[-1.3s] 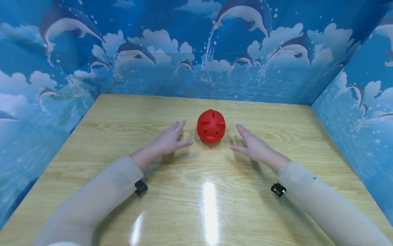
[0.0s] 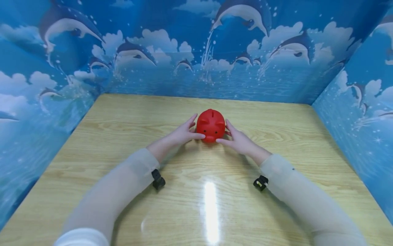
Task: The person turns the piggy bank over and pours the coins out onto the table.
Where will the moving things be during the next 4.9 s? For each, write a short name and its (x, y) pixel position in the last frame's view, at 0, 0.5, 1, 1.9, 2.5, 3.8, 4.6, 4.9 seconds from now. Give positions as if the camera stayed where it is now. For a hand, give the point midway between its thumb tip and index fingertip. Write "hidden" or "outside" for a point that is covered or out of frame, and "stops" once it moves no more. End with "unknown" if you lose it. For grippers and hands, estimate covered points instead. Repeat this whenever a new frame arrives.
left hand: (201, 124) (203, 123) (205, 121) (207, 121) (208, 125) (209, 127) (208, 124) (208, 123)

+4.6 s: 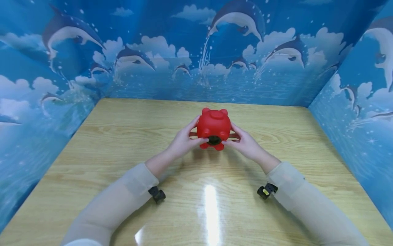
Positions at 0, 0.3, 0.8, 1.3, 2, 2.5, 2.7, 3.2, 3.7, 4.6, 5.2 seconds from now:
black round stopper: (214, 141) (214, 139) (215, 137) (215, 136) (215, 136) (216, 136) stops

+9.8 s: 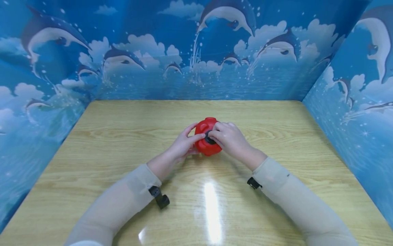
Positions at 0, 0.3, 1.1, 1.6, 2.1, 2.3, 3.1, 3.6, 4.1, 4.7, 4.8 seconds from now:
black round stopper: (211, 137) (210, 138) (212, 138) (211, 138) (211, 138) (211, 138) (212, 136) (215, 136) (219, 135) (225, 134) (227, 134)
right hand: (209, 139) (209, 141) (211, 140) (212, 139) (212, 139) (212, 139) (212, 137) (215, 137) (219, 137) (226, 135) (227, 135)

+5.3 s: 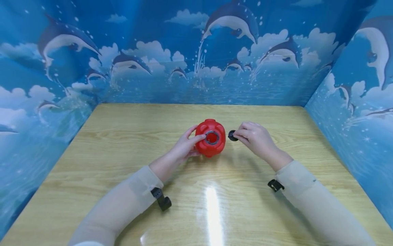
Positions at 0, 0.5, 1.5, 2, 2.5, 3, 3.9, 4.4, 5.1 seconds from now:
black round stopper: (233, 135) (240, 134) (249, 134) (250, 134) (250, 135) stops
right hand: (234, 137) (240, 135) (250, 135) (250, 134) (251, 135) (251, 136) (235, 134) (222, 135) (221, 134)

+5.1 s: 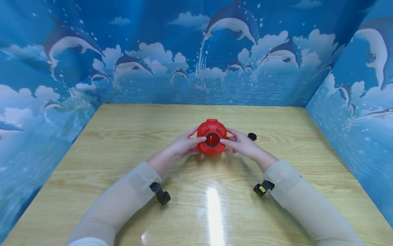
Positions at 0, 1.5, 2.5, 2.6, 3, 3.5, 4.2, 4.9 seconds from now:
left hand: (203, 132) (205, 132) (204, 128) (204, 128) (205, 128) (205, 129) (207, 128) (209, 126)
right hand: (222, 134) (221, 132) (221, 128) stops

